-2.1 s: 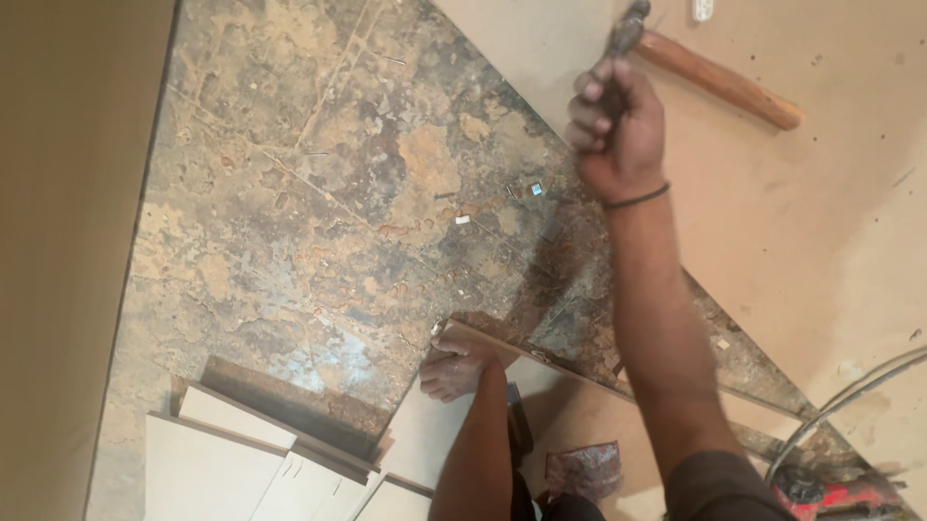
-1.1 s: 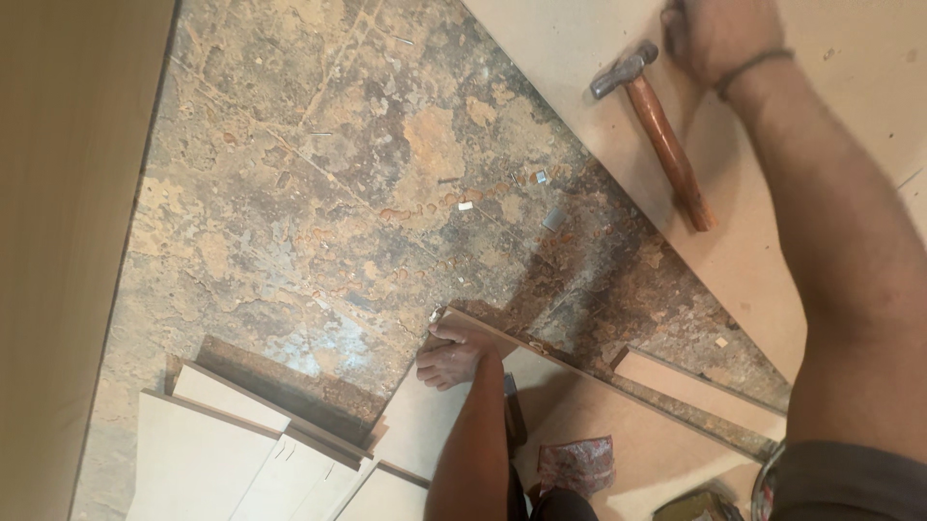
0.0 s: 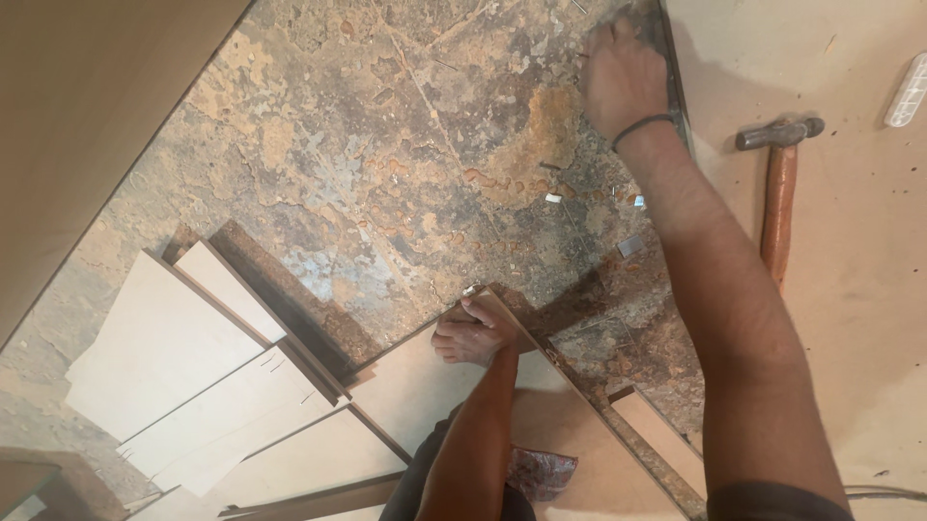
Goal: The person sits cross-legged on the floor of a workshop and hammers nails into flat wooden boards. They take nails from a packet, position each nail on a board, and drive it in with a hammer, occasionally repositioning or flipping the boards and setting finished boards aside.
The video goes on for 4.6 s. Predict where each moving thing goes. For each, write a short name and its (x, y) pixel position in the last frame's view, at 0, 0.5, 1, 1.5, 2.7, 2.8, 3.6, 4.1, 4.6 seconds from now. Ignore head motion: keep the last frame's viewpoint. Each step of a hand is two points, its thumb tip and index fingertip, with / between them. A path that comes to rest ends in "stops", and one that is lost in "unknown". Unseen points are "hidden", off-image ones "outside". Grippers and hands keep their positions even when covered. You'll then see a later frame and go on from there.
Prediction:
left hand: (464, 295)/(449, 316) (465, 295)/(449, 316) (467, 296)/(456, 320) (468, 296)/(447, 317) (457, 296)/(447, 319) (457, 293)/(445, 316) (448, 281)/(438, 301) (449, 282)/(436, 303) (462, 270)/(437, 277)
right hand: (586, 59)/(594, 52) outside/(595, 23) (589, 18)/(592, 22) (500, 65)/(494, 74) (627, 281)/(616, 284) (612, 316)/(599, 320) (724, 439)/(707, 448) outside (740, 393)/(724, 408)

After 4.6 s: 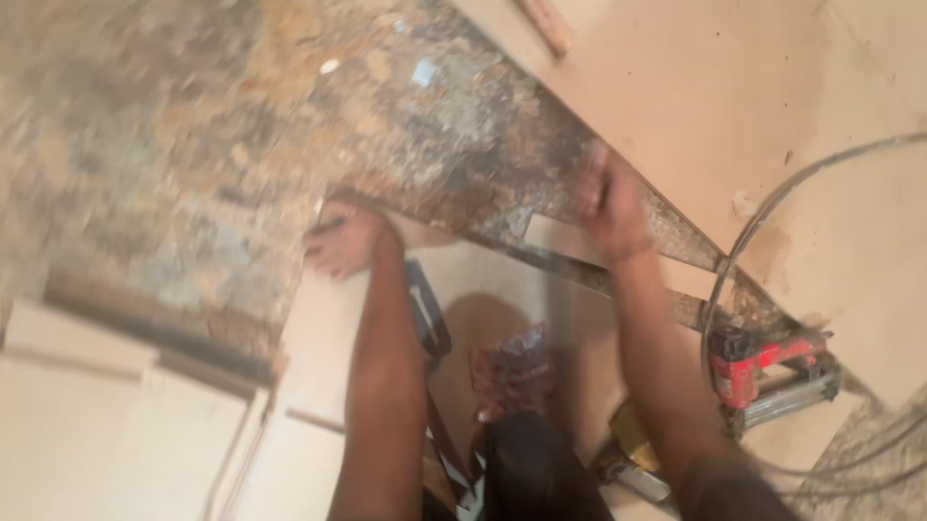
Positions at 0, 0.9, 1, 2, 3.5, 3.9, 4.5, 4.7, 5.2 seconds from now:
left hand: (322, 209)/(311, 237) outside outside outside unknown
right hand: (607, 146)/(603, 167) outside outside (453, 361)/(459, 348) unknown

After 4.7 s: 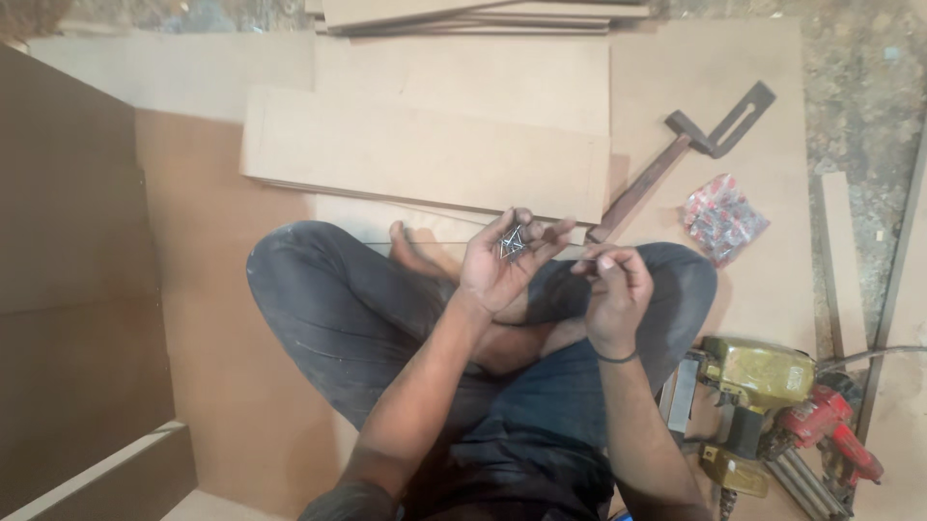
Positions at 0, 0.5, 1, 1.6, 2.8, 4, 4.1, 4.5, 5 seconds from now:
single small steel nail: hidden (537, 237) (559, 258) hidden (589, 139) stops
left hand: (508, 209)/(522, 221) (522, 223)/(531, 236) (554, 263)/(553, 272) (550, 206)/(551, 209) (586, 143)/(586, 139) (586, 142)/(586, 137) (586, 142)/(587, 137) (584, 146)/(588, 142) (585, 148)/(590, 145)
right hand: (604, 261)/(600, 261) (545, 247)/(549, 248) (559, 259)/(560, 258) (648, 197)/(643, 197) (629, 182)/(637, 188) (638, 179)/(642, 180) (641, 178)/(646, 178) (626, 229)/(632, 226) (622, 228)/(634, 211)

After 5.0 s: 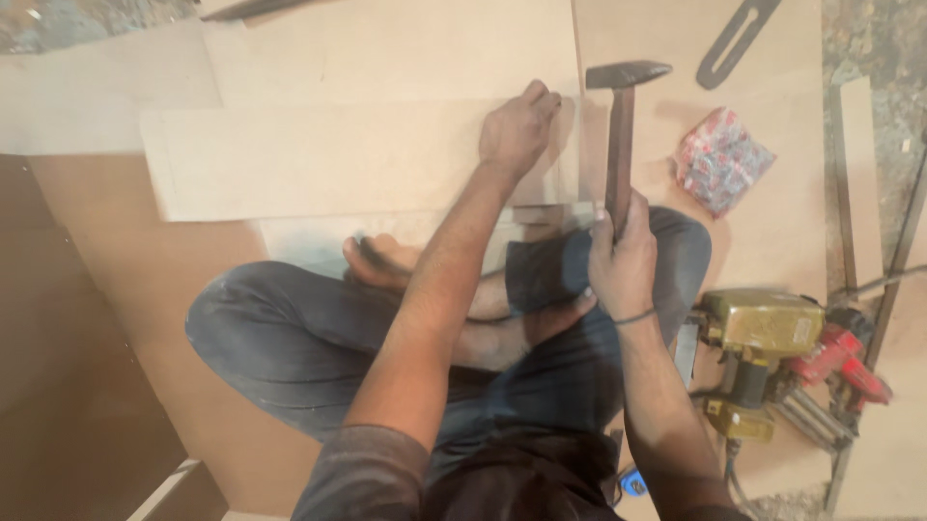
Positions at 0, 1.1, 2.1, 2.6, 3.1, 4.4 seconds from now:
cross-peen hammer with dark wooden handle: (621, 148) (618, 165) (616, 134) (605, 148) (626, 135) (591, 213)
left hand: (552, 108)/(558, 102) (551, 108)/(552, 104) (496, 106)/(492, 96) (495, 105)/(491, 94) (493, 105)/(490, 94) (509, 218)/(546, 211)
right hand: (600, 214)/(613, 189) (608, 230)/(623, 203) (616, 196)/(633, 165) (604, 207)/(621, 179) (608, 206)/(627, 177) (571, 243)/(572, 230)

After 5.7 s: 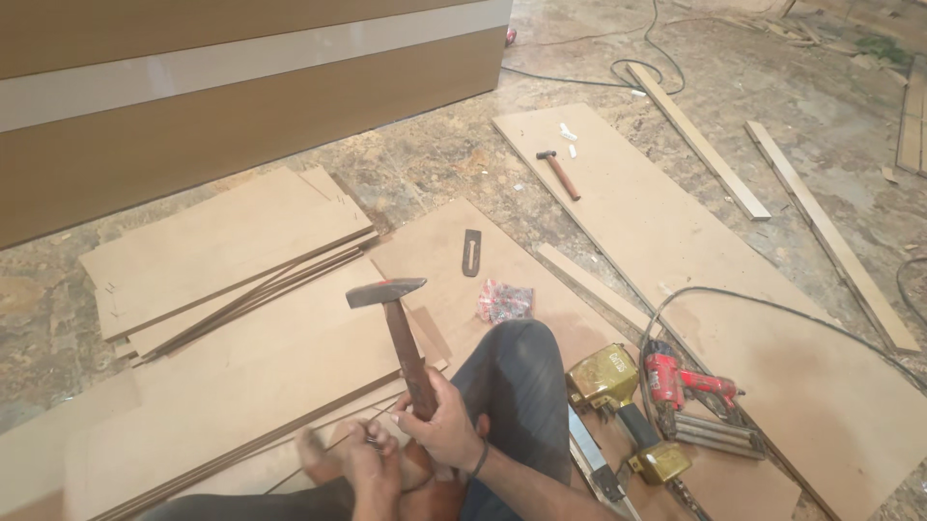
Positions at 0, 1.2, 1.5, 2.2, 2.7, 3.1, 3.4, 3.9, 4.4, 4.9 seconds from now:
cross-peen hammer with dark wooden handle: (404, 344) (458, 331) (453, 334) (451, 338) (451, 339) (450, 337) (450, 334) (428, 323) (428, 311) (423, 325)
single small steel nail: hidden (391, 341) (388, 313) (391, 311) (389, 309) (390, 311) (390, 308) (388, 314) stops
left hand: (352, 419)/(369, 420) (395, 354)/(401, 352) (388, 325)/(390, 326) (390, 319)/(390, 319) (389, 320)/(389, 317) (389, 320)/(388, 320) (389, 318)/(389, 317) (392, 324)/(392, 318) (397, 326)/(399, 321) (395, 327)/(399, 325)
right hand: (397, 414)/(403, 375) (442, 363)/(451, 352) (437, 364)/(446, 353) (433, 363)/(443, 355) (433, 365)/(442, 356) (434, 364)/(442, 356) (435, 366)/(443, 356) (445, 353)/(446, 333) (439, 349)/(440, 329) (438, 356)/(439, 334)

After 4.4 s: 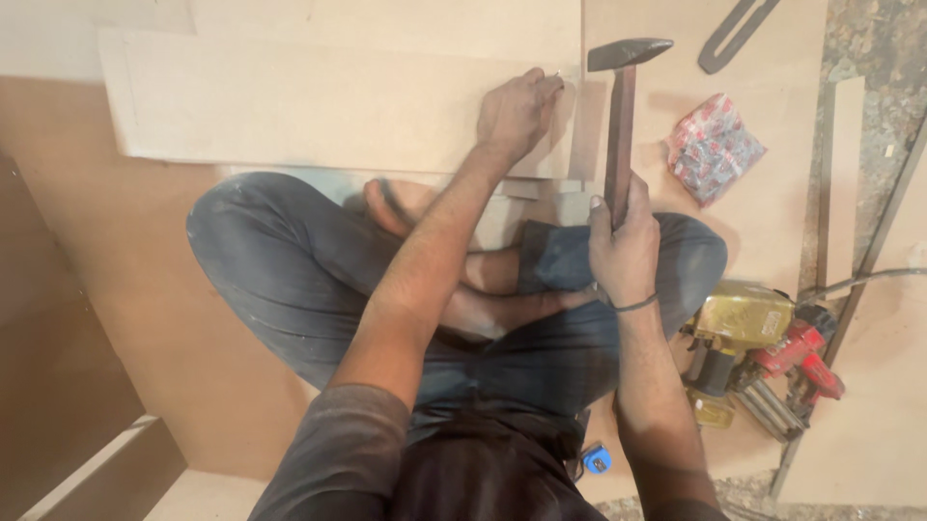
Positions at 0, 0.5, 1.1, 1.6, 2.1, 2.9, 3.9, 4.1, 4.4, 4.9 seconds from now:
cross-peen hammer with dark wooden handle: (620, 133) (596, 146) (614, 168) (596, 125) (594, 141) (583, 149) (640, 171) stops
left hand: (553, 95)/(559, 87) (548, 93)/(554, 92) (540, 100)/(545, 89) (513, 103)/(515, 97) (514, 102)/(516, 97) (514, 104)/(516, 98) (542, 96)/(540, 97) (525, 88)/(527, 103) (532, 80)/(534, 87) (548, 79)/(546, 78)
right hand: (595, 203)/(614, 172) (586, 207)/(607, 174) (593, 231)/(610, 201) (592, 195)/(612, 161) (590, 195)/(604, 167) (585, 195)/(601, 162) (612, 198)/(612, 180) stops

